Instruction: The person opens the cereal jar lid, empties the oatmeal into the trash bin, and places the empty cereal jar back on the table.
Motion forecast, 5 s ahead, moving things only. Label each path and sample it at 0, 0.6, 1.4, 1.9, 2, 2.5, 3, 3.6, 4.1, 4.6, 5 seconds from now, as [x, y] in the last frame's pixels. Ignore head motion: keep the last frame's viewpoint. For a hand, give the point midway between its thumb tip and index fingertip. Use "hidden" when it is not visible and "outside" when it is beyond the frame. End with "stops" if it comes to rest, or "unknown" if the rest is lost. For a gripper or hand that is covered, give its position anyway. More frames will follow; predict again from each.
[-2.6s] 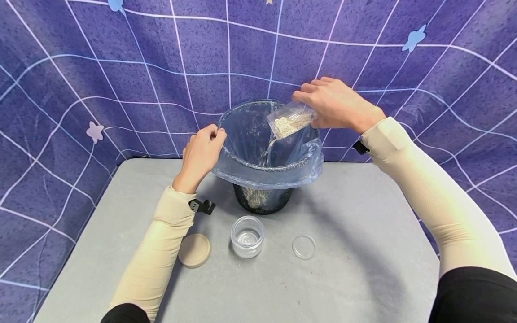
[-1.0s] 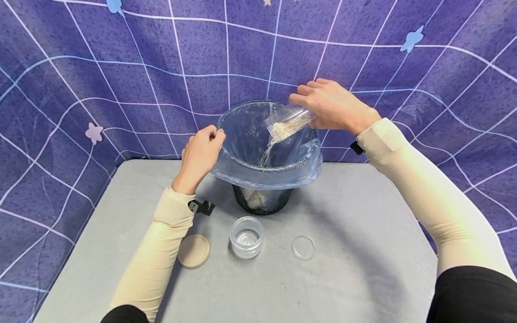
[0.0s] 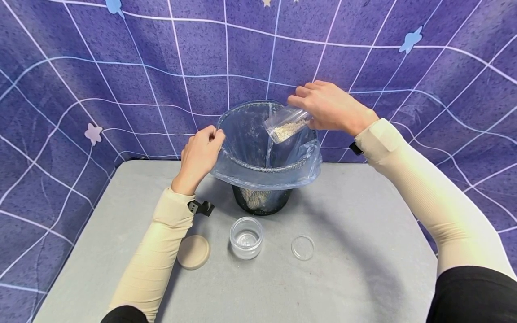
tall clear plastic cereal jar: [289, 122] [289, 122] [289, 123] [289, 123] [289, 123] [288, 122] [287, 123] [286, 123] [287, 112] [287, 118] [287, 97]
right hand: [296, 114] [295, 114] [295, 116] [296, 115] [295, 115] [295, 113] [295, 110] [294, 107] [296, 105] [299, 110] [296, 102]

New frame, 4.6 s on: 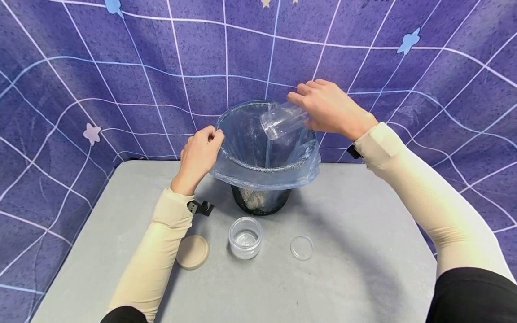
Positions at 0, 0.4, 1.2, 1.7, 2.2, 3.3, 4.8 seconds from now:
tall clear plastic cereal jar: [286, 118] [286, 97] [288, 117] [305, 111] [320, 114] [343, 178] [341, 228]
right hand: [298, 110] [295, 102] [299, 113] [314, 112] [326, 121] [332, 186] [326, 230]

